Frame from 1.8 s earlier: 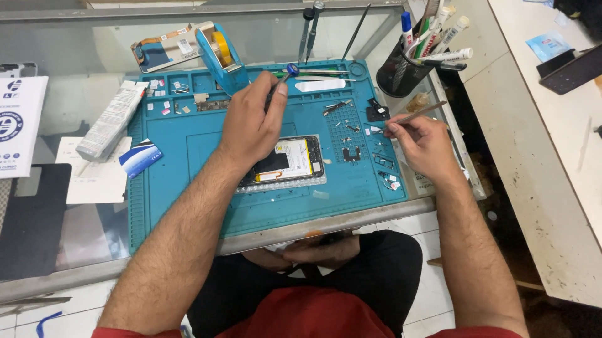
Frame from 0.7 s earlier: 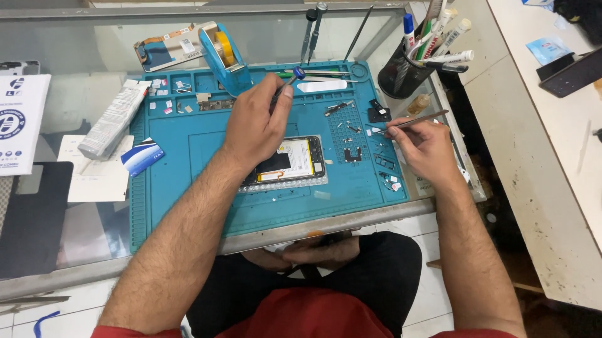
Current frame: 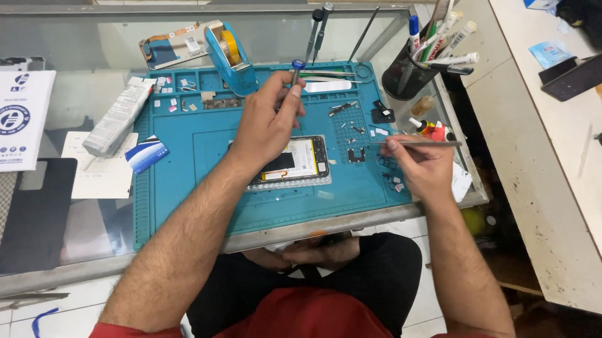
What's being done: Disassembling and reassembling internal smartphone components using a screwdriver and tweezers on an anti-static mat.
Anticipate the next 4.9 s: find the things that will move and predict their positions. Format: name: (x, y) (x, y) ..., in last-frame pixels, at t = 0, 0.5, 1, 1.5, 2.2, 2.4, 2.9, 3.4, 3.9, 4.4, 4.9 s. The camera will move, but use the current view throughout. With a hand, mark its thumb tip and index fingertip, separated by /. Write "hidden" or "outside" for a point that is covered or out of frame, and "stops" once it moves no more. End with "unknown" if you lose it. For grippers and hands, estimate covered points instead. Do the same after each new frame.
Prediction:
blue-capped precision screwdriver: (295, 78) (312, 109) (311, 108) (299, 96) (232, 61) (243, 63) (267, 73) (301, 96) stops
metal tweezers: (421, 144) (365, 175) (361, 171) (390, 139) (268, 78) (279, 82) stops
fine-tipped silver tweezers: (331, 75) (331, 75) (331, 75) (331, 75) (325, 76) (323, 76) (358, 62) (369, 165) (363, 170) (369, 171) (379, 166)
left hand: (294, 89)/(306, 91) (326, 123)/(322, 113) (320, 121)/(321, 90) (308, 104)/(307, 74) (245, 63)/(227, 34) (255, 65)/(242, 37) (277, 76)/(269, 47) (311, 100)/(310, 68) (310, 101)/(312, 72) stops
right hand: (386, 144)/(385, 138) (343, 164)/(344, 159) (345, 166)/(343, 157) (379, 126)/(380, 118) (303, 80)/(310, 71) (349, 75)/(341, 80) (354, 84)/(350, 83) (352, 166)/(348, 154) (348, 172)/(344, 160) (353, 169)/(349, 160) (361, 163)/(354, 161)

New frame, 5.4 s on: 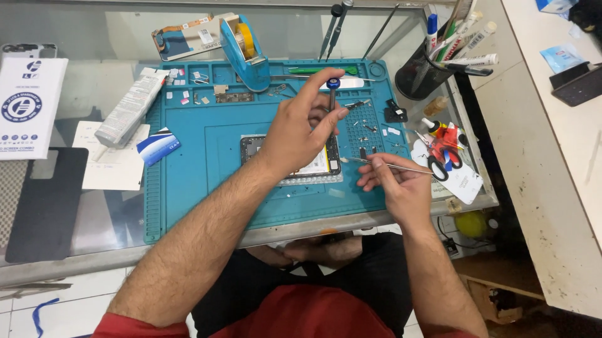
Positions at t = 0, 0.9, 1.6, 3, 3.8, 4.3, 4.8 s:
blue-capped precision screwdriver: (332, 100) (344, 119) (348, 127) (348, 129) (350, 127) (349, 135) (355, 132)
left hand: (344, 112)/(342, 73) (353, 130)/(358, 95) (358, 138)/(367, 105) (351, 136)/(368, 105) (348, 139)/(380, 124) (359, 144)/(376, 116) (357, 143)/(376, 117)
right hand: (374, 159)/(366, 157) (367, 156)/(359, 155) (366, 157)/(359, 155) (365, 161)/(358, 159) stops

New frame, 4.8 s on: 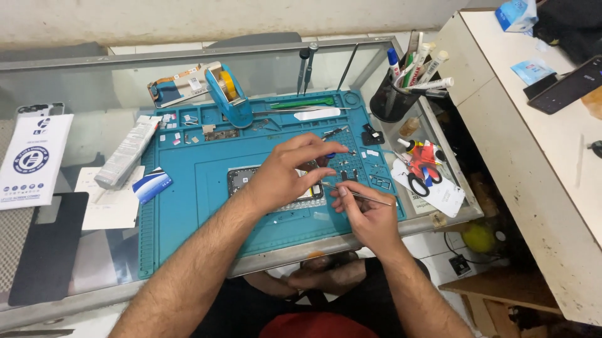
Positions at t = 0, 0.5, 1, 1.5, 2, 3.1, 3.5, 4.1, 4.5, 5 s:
blue-capped precision screwdriver: (326, 160) (323, 160) (323, 153) (322, 150) (321, 149) (309, 134) (313, 138) (317, 142) (320, 148) (323, 154)
fine-tipped silver tweezers: (359, 195) (359, 197) (417, 168) (410, 158) (404, 159) (346, 202) stops
left hand: (331, 170)/(344, 145) (329, 170)/(344, 144) (325, 164)/(338, 133) (324, 163)/(335, 132) (323, 162)/(333, 129) (317, 145)/(313, 109) (320, 148)/(319, 114) (323, 151)/(322, 118) (327, 157)/(332, 128) (328, 159)/(336, 136)
right hand: (341, 189)/(335, 186) (340, 189)/(334, 186) (390, 165)/(390, 156) (388, 161)/(387, 152) (387, 163)/(385, 154) (331, 194)/(324, 190) stops

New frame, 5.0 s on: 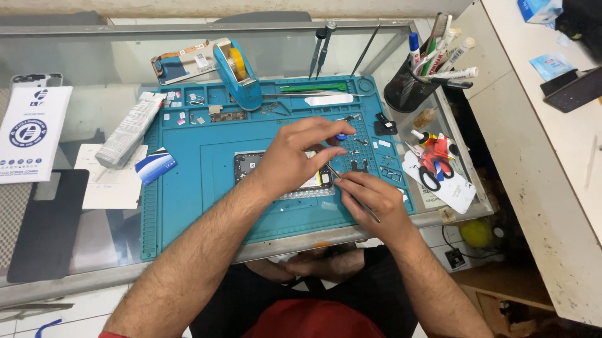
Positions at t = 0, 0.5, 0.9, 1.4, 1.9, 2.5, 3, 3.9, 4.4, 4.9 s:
blue-capped precision screwdriver: (337, 143) (334, 140) (333, 140) (335, 144) (336, 140) (333, 139) (327, 128) (328, 126) (332, 129) (335, 133)
fine-tipped silver tweezers: (355, 195) (373, 197) (429, 164) (420, 162) (413, 161) (413, 159) (379, 189) (348, 187) stops
left hand: (341, 149)/(353, 125) (336, 146)/(351, 123) (338, 146)/(352, 123) (343, 153)/(355, 128) (335, 151)/(354, 125) (335, 148)/(351, 122) (336, 138)/(342, 107) (336, 136)/(338, 103) (339, 139)/(343, 107) (339, 142)/(349, 114)
right hand: (340, 187)/(334, 183) (351, 182)/(347, 180) (410, 157)/(416, 149) (397, 159)/(401, 150) (394, 161)/(394, 150) (397, 159)/(394, 149) (356, 176)/(350, 172) (347, 188)/(333, 180) stops

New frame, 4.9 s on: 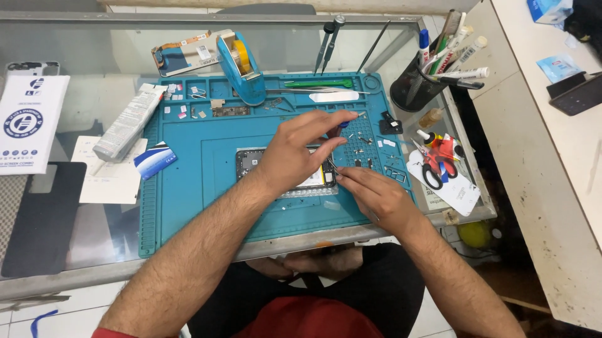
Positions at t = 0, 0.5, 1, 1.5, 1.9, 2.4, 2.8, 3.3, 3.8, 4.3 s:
fine-tipped silver tweezers: (348, 183) (349, 185) (431, 166) (435, 166) (433, 171) (455, 167) (427, 157) (422, 153) (419, 153) (393, 204)
left hand: (343, 140)/(355, 111) (346, 147)/(358, 119) (335, 140)/(355, 118) (342, 146)/(358, 123) (333, 144)/(357, 123) (334, 145)/(357, 121) (332, 141)/(359, 123) (336, 142)/(357, 118) (334, 141)/(355, 116) (339, 140)/(349, 111)
right hand: (349, 186)/(335, 179) (350, 186)/(335, 179) (409, 157)/(411, 151) (410, 158)/(413, 151) (421, 159)/(423, 156) (436, 152)/(435, 149) (404, 155)/(403, 147) (399, 154)/(397, 145) (398, 154)/(396, 146) (361, 191)/(363, 187)

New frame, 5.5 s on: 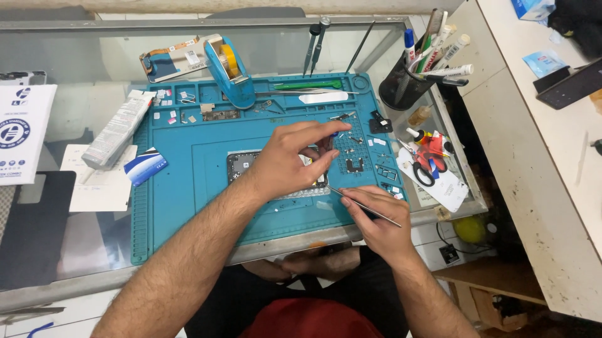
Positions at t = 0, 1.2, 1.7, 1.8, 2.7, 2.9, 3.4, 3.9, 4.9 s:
blue-capped precision screwdriver: (329, 141) (337, 161) (339, 164) (338, 164) (336, 159) (334, 158) (335, 160) (320, 125) (318, 153)
fine-tipped silver tweezers: (367, 207) (423, 169) (421, 153) (420, 152) (392, 190) (385, 199) (379, 204) (369, 218) (349, 220)
left hand: (335, 152)/(347, 123) (343, 167)/(363, 154) (344, 174)/(364, 159) (347, 176)/(362, 158) (342, 170)/(362, 152) (339, 165)/(360, 150) (343, 172)/(363, 149) (332, 138)/(327, 98) (327, 158)/(321, 136)
right hand: (343, 198)/(340, 193) (397, 163)/(400, 156) (395, 153)/(396, 143) (394, 153)/(396, 142) (369, 183)/(370, 176) (362, 190)/(360, 187) (359, 193)/(357, 191) (346, 203)/(341, 199) (336, 212)/(328, 205)

